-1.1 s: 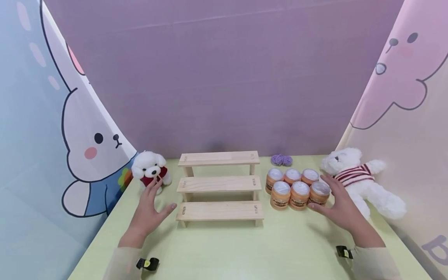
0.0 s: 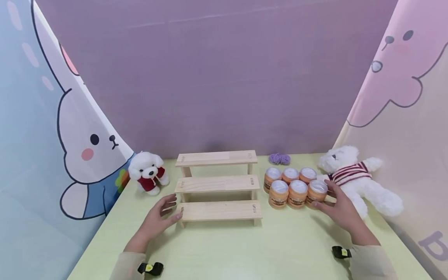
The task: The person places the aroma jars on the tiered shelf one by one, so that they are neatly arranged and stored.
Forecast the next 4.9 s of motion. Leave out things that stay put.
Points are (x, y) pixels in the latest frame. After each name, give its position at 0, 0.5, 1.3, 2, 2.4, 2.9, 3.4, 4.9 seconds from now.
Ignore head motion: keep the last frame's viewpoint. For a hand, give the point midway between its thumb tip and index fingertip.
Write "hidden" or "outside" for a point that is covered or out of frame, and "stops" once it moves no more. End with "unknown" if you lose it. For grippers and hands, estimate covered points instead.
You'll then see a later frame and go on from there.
orange aroma jar: (316, 194) (316, 195) (316, 194) (319, 192) (322, 186) (321, 172) (298, 160) (234, 146)
left hand: (177, 204) (181, 209) stops
right hand: (319, 192) (318, 192) (319, 190) (322, 189) (324, 185) (324, 171) (300, 157) (235, 140)

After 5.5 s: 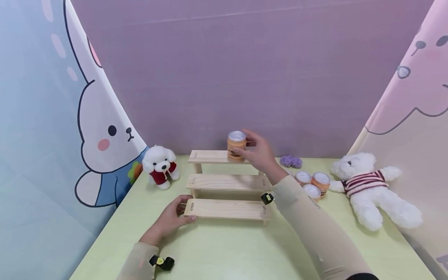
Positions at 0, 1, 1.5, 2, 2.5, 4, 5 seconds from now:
orange aroma jar: (237, 146) (220, 146) (216, 146) stops
right hand: (236, 139) (220, 141) (216, 141) (216, 141) (220, 142) (273, 172) (305, 186)

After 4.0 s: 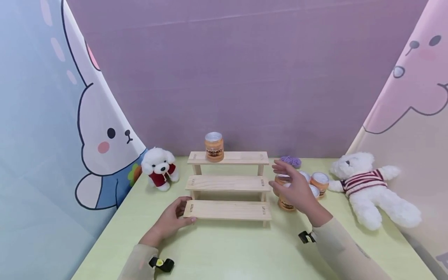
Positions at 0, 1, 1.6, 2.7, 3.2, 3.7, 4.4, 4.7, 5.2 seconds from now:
right hand: (271, 172) (304, 186) (313, 190) (309, 196) (310, 194) (310, 194) (314, 191) (315, 190) (316, 188)

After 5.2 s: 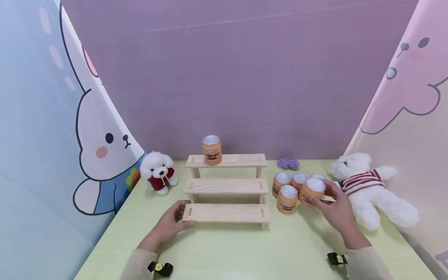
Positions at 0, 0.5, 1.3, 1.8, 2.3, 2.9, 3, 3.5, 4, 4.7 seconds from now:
orange aroma jar: (311, 192) (312, 187) (299, 170) (283, 162) (268, 155) (258, 152) (257, 152) (250, 150) (247, 149) (243, 148)
right hand: (314, 189) (314, 183) (301, 167) (284, 158) (267, 150) (258, 147) (258, 147) (252, 149) (249, 149) (245, 148)

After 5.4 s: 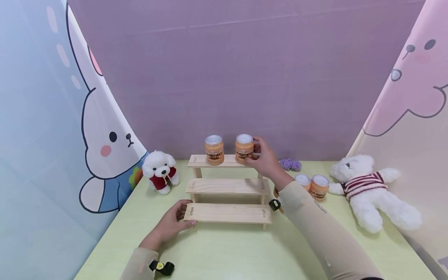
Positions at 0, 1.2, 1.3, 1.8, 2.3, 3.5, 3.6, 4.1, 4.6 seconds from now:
right hand: (247, 148) (259, 154) (263, 155) (278, 167) (290, 182) (291, 194) stops

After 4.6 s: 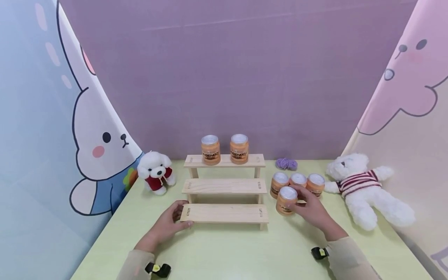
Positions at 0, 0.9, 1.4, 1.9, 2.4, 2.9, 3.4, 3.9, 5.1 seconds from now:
orange aroma jar: (286, 201) (287, 201) (287, 201) (289, 194) (291, 184) (279, 176) (264, 174) (251, 173) (230, 176)
right hand: (287, 196) (287, 197) (287, 198) (289, 192) (291, 182) (280, 174) (264, 170) (250, 170) (229, 174)

